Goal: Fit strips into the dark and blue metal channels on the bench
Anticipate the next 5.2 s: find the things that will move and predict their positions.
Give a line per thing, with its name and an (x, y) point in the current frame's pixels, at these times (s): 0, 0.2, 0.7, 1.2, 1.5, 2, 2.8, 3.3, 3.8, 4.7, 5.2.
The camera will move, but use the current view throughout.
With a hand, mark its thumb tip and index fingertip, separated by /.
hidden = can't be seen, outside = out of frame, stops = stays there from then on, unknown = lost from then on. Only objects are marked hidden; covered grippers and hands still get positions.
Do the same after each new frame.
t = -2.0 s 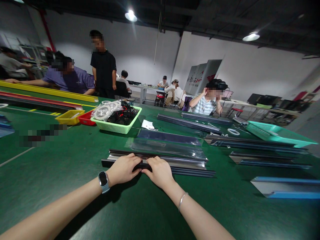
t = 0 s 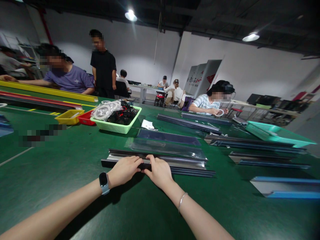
right hand: (145, 170)/(148, 159) (145, 171)/(147, 162) (144, 171)/(151, 166) (144, 170)/(151, 167) (146, 169)/(151, 166) (146, 170)/(153, 165) (146, 170)/(151, 166) stops

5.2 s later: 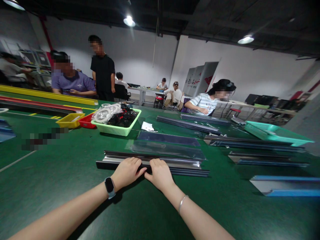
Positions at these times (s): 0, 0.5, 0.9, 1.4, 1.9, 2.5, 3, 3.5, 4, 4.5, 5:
left hand: (145, 168)/(140, 167) (145, 169)/(143, 166) (145, 169)/(142, 166) (143, 170)/(144, 165) (142, 171)/(146, 164) (142, 170)/(145, 166) (141, 170)/(141, 170) (141, 169)/(140, 170) (142, 169)/(140, 169) (142, 167)/(141, 166) (141, 167)/(140, 166)

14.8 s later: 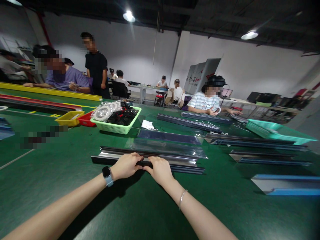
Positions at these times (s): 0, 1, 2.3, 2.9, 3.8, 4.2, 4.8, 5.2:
dark metal channel with shiny interior: (147, 161) (146, 161) (146, 161) (145, 161) (145, 161) (145, 161) (141, 161) (139, 161)
left hand: (141, 166)/(145, 159) (139, 167)/(143, 158) (139, 167)/(143, 158) (139, 167)/(143, 158) (139, 167)/(143, 159) (142, 166)/(142, 160) (143, 165)/(134, 165) (141, 164)/(133, 165)
right hand: (145, 167)/(148, 160) (145, 168)/(151, 164) (146, 168)/(155, 164) (146, 168)/(156, 164) (145, 168)/(156, 164) (145, 169)/(155, 164) stops

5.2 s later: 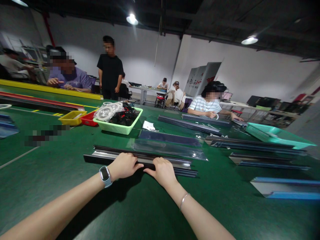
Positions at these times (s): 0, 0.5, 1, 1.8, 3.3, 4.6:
left hand: (143, 164)/(135, 165) (145, 167)/(140, 164) (146, 165)/(144, 160) stops

